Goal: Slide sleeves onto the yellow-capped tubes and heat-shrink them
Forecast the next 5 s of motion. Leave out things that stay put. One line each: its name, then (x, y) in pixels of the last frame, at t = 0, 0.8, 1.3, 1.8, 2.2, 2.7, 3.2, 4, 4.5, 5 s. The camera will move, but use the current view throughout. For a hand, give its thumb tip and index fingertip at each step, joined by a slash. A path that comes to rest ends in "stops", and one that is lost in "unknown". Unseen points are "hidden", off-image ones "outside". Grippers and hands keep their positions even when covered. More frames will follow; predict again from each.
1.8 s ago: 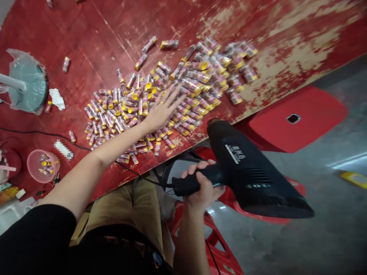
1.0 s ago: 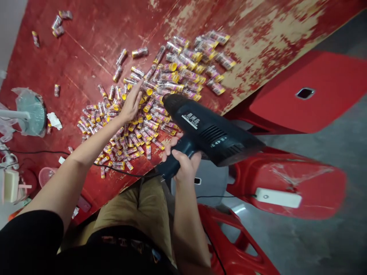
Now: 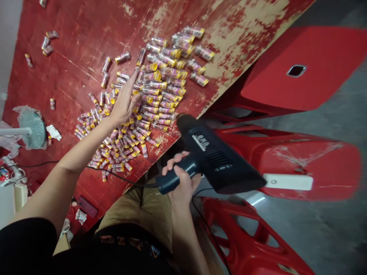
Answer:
black heat gun: (211, 155) (191, 158) (188, 158) (208, 161) (194, 173) (197, 187) (167, 180) (153, 176) (149, 176) (145, 176)
pile of yellow-capped tubes: (138, 103) (140, 106) (136, 106) (137, 104) (137, 106) (133, 111) (127, 108) (124, 110) (123, 110) (109, 117)
left hand: (137, 99)/(135, 71) (144, 122)/(155, 110) (133, 123)/(140, 110) (152, 114)/(159, 100) (137, 122)/(142, 105) (154, 159)/(162, 146) (123, 155)/(127, 145) (123, 169)/(127, 160) (120, 148)/(120, 136) (106, 196)/(107, 182)
right hand: (173, 165)/(183, 156) (165, 171)/(172, 159) (160, 172)/(167, 161) (171, 171)/(180, 160) (161, 185)/(170, 171) (168, 198)/(176, 184) (151, 197)/(155, 183) (140, 195)/(146, 182) (132, 194)/(139, 177) (123, 191)/(135, 178)

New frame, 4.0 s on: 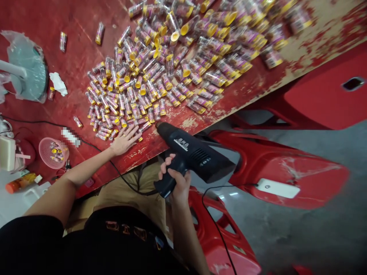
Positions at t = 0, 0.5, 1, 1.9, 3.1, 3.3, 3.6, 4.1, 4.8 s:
black heat gun: (189, 153) (204, 148) (222, 144) (259, 186) (340, 116) outside outside (311, 57) (196, 107)
pile of yellow-capped tubes: (161, 69) (161, 67) (139, 73) stops
left hand: (134, 143)/(142, 135) (142, 117)/(143, 104) (122, 166)/(126, 152) (97, 177)/(94, 163) (96, 160)/(91, 146) (118, 142)/(112, 126) (152, 97)/(149, 82) (255, 130)/(230, 84) (206, 150)/(180, 138)
right hand: (168, 171)/(173, 158) (172, 166)/(180, 150) (179, 159)/(189, 148) (190, 185)/(199, 172) (250, 127)/(252, 125) (299, 87)/(294, 88) (350, 8)/(318, 17) (260, 98)/(223, 93) (293, 118)/(299, 92)

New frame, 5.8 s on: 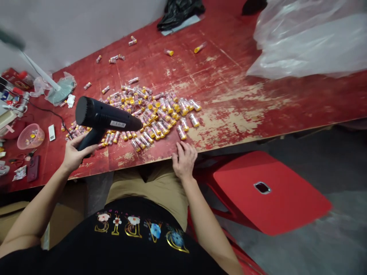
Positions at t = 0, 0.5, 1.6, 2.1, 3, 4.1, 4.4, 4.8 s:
black heat gun: (102, 118) (116, 84) (124, 72) (130, 71) (88, 100) (114, 97) (88, 118) (76, 103)
pile of yellow-capped tubes: (140, 115) (140, 115) (140, 115) (140, 115) (130, 120) (136, 122) stops
left hand: (99, 145)/(95, 133) (108, 121)/(105, 106) (115, 108)/(113, 93) (120, 104)/(119, 90) (88, 132)/(82, 118) (111, 128)/(106, 114) (91, 144)/(84, 132) (84, 134)/(75, 122)
right hand: (174, 154)/(178, 143) (175, 155)/(181, 143) (175, 155)/(179, 144) (174, 155)/(178, 143) (156, 107)/(155, 110) (205, 143)/(206, 136) (198, 144)/(201, 137) (194, 147)/(196, 140)

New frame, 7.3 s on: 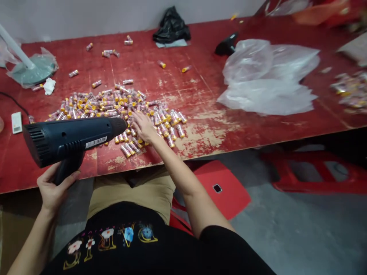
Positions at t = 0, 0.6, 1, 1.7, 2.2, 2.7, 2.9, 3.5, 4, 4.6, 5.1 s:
black heat gun: (72, 139) (95, 128) (105, 120) (95, 123) (121, 128) (139, 103) (141, 90) (168, 57) (165, 58) (168, 85) (151, 95)
pile of yellow-capped tubes: (120, 113) (118, 111) (119, 115) (123, 118) (120, 124) stops
right hand: (137, 122)/(137, 112) (165, 109)/(163, 103) (170, 115)/(171, 108) (117, 159)/(112, 151) (152, 160)/(154, 149) (158, 165)/(160, 154) stops

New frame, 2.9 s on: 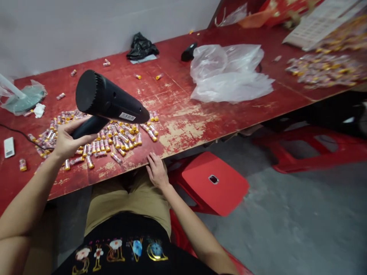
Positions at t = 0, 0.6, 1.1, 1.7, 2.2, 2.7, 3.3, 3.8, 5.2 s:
black heat gun: (107, 101) (127, 74) (127, 74) (131, 94) (117, 103) (92, 116) (67, 119) (64, 137) (143, 146)
pile of yellow-capped tubes: (100, 136) (100, 136) (100, 136) (100, 136) (100, 136) (100, 136) (100, 136) (100, 136) (91, 132)
left hand: (98, 136)/(93, 119) (116, 103)/(112, 93) (119, 98)/(117, 90) (117, 120)/(115, 108) (102, 134)/(99, 118) (78, 145)/(76, 130) (61, 151)/(55, 135) (64, 172)/(52, 153) (139, 129)/(143, 120)
right hand: (147, 167)/(147, 155) (147, 168)/(147, 157) (147, 169)/(147, 157) (146, 167)/(146, 156) (147, 167)/(146, 156) (147, 168)/(147, 157) (135, 167)/(138, 154) (105, 164)/(104, 158) (124, 146)/(128, 140)

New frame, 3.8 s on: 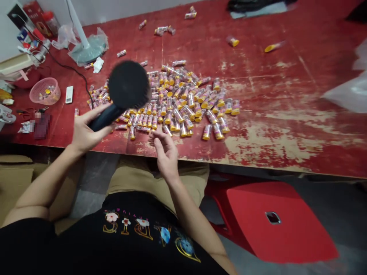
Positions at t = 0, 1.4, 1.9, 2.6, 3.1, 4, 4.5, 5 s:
black heat gun: (126, 90) (220, 133) (233, 121) (238, 132) (252, 131) (232, 125) (228, 123) (143, 82)
pile of yellow-capped tubes: (163, 103) (141, 101) (150, 99) (145, 96) (151, 94) (147, 96) (162, 80) (170, 100)
left hand: (115, 128)/(108, 105) (203, 111)/(215, 101) (181, 88)/(186, 86) (216, 84)/(220, 80) (226, 91)/(225, 94) (197, 85)/(198, 89) (190, 114)/(195, 108) (137, 126)/(132, 119)
right hand: (155, 137)/(153, 130) (188, 125)/(194, 120) (202, 115)/(200, 111) (194, 126)/(188, 122) (199, 126)/(193, 118) (196, 120)/(196, 113) (193, 116)/(194, 111) (211, 120)/(224, 111)

